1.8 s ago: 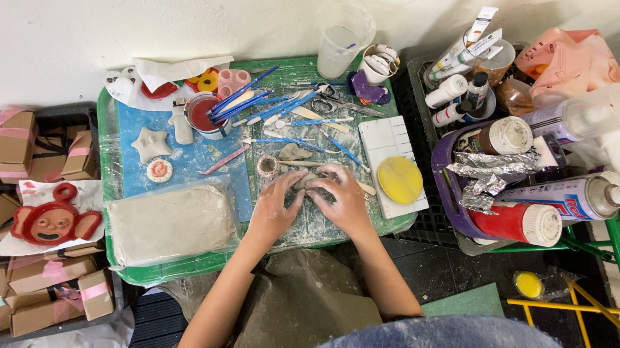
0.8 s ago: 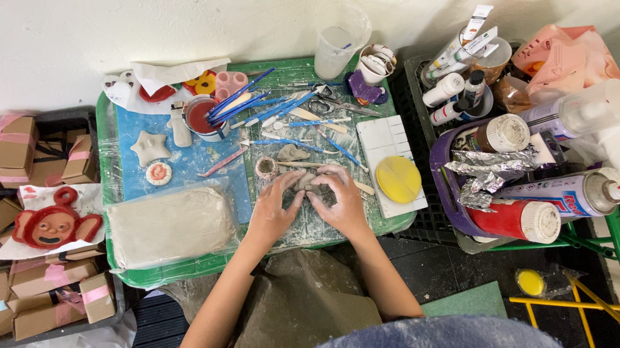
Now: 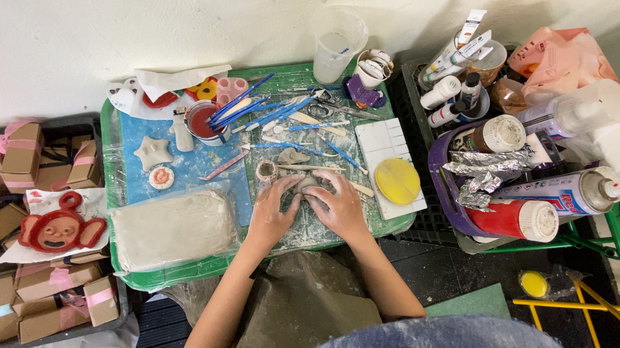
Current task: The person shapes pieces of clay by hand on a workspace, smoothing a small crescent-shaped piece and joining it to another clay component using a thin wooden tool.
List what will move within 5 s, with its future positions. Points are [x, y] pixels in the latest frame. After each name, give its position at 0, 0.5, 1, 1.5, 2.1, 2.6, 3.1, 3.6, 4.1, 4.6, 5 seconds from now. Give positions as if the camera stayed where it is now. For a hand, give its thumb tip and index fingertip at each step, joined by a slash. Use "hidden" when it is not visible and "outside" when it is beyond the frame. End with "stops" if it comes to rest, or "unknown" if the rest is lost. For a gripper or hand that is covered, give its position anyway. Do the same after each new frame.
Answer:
small rounded grey clay piece: [306, 186] [306, 188] [306, 188] [306, 188] [305, 187] [305, 188] [305, 189] [304, 191] [292, 200] stops
left hand: [300, 197]/[295, 175] [297, 194]/[293, 175] [297, 197]/[296, 176] [298, 199]/[296, 177] [299, 199]/[298, 177] [299, 200]/[297, 177] [300, 202]/[296, 176] [294, 204]/[295, 183] [286, 215]/[282, 188] [289, 216]/[290, 191] [290, 213]/[291, 188]
right hand: [309, 199]/[309, 190] [330, 190]/[327, 182] [307, 200]/[309, 193] [312, 201]/[314, 194] [306, 201]/[308, 192] [318, 200]/[321, 190] [316, 194]/[322, 174] [306, 204]/[313, 182] [293, 211]/[295, 191] [292, 209]/[293, 178] [293, 209]/[294, 175]

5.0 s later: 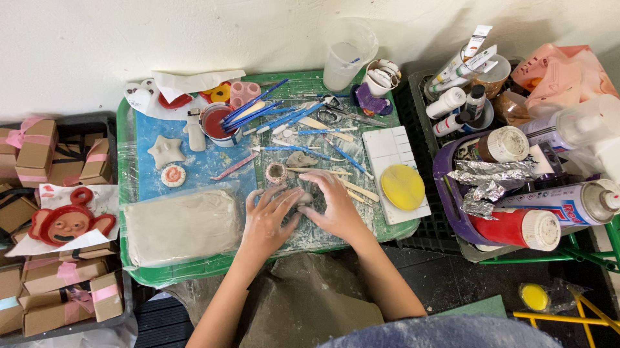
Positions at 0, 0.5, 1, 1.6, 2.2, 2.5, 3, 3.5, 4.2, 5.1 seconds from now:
left hand: [298, 215]/[300, 191] [300, 216]/[298, 188] [300, 209]/[295, 178] [298, 209]/[295, 182] [300, 211]/[297, 186] [301, 214]/[295, 187] [296, 209]/[292, 182] [296, 207]/[282, 174] [296, 209]/[294, 185] [296, 208]/[294, 185]
right hand: [301, 211]/[303, 177] [305, 212]/[311, 174] [339, 199]/[341, 184] [303, 204]/[303, 196] [302, 207]/[313, 179] [302, 202]/[309, 177] [332, 190]/[333, 178] [313, 197]/[319, 179] [299, 199]/[307, 175] [307, 201]/[306, 195]

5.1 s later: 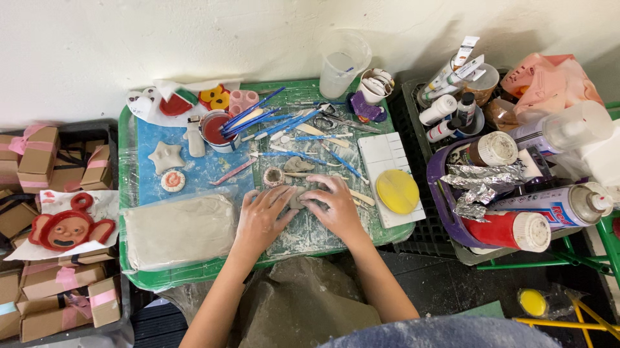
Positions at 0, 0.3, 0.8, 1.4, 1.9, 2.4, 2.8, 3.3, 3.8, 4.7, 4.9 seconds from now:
right hand: [306, 204]/[305, 198] [306, 204]/[304, 198] [315, 194]/[316, 182] [298, 204]/[299, 181] [296, 204]/[298, 182] [323, 184]/[320, 173] [301, 208]/[306, 183] [299, 205]/[302, 182] [297, 203]/[299, 178] [318, 195]/[315, 183] [304, 209]/[306, 182]

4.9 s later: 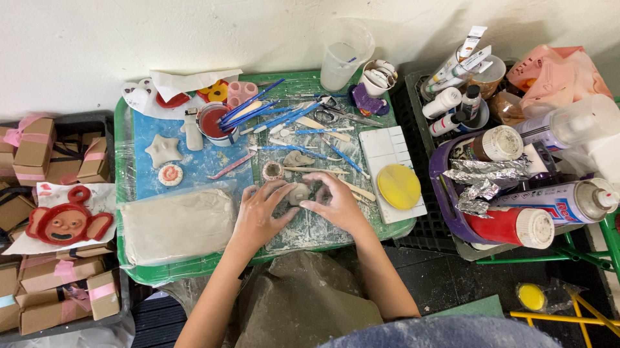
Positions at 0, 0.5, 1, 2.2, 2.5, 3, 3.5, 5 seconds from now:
small rounded grey clay piece: [298, 194] [300, 195] [300, 195] [300, 198] [298, 198] [285, 199] [285, 202] [284, 195]
left hand: [295, 211]/[293, 184] [291, 210]/[295, 186] [292, 209]/[296, 186] [296, 218]/[292, 194] [309, 221]/[291, 192] [287, 214]/[278, 176] [279, 212]/[287, 191] [271, 208]/[285, 183]
right hand: [303, 204]/[305, 177] [297, 205]/[299, 171] [297, 203]/[299, 168] [303, 208]/[302, 193] [306, 206]/[303, 193] [333, 195]/[327, 185] [296, 214]/[297, 192] [284, 205]/[291, 181]

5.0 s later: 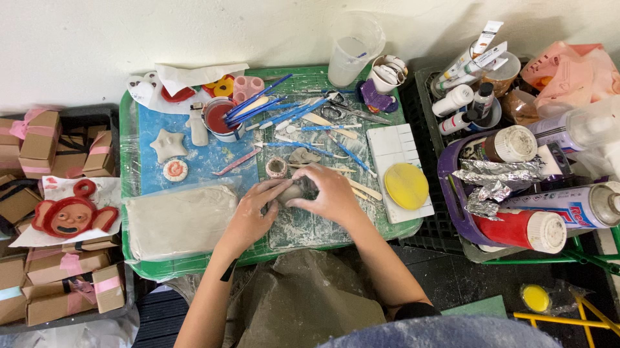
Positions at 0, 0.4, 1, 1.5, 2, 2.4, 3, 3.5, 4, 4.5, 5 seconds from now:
left hand: [276, 205]/[291, 181] [279, 207]/[291, 183] [281, 206]/[288, 184] [284, 207]/[290, 182] [285, 210]/[286, 187] [288, 214]/[284, 192] [286, 215]/[285, 197] [281, 211]/[287, 192] [299, 220]/[290, 190] stops
right hand: [290, 203]/[297, 179] [288, 199]/[293, 181] [288, 202]/[300, 189] [311, 188]/[306, 178] [303, 189]/[304, 185] [305, 210]/[297, 192] [299, 216]/[301, 192] [300, 199]/[303, 194] [293, 215]/[307, 197] [302, 195]/[301, 183] [315, 221]/[302, 208]

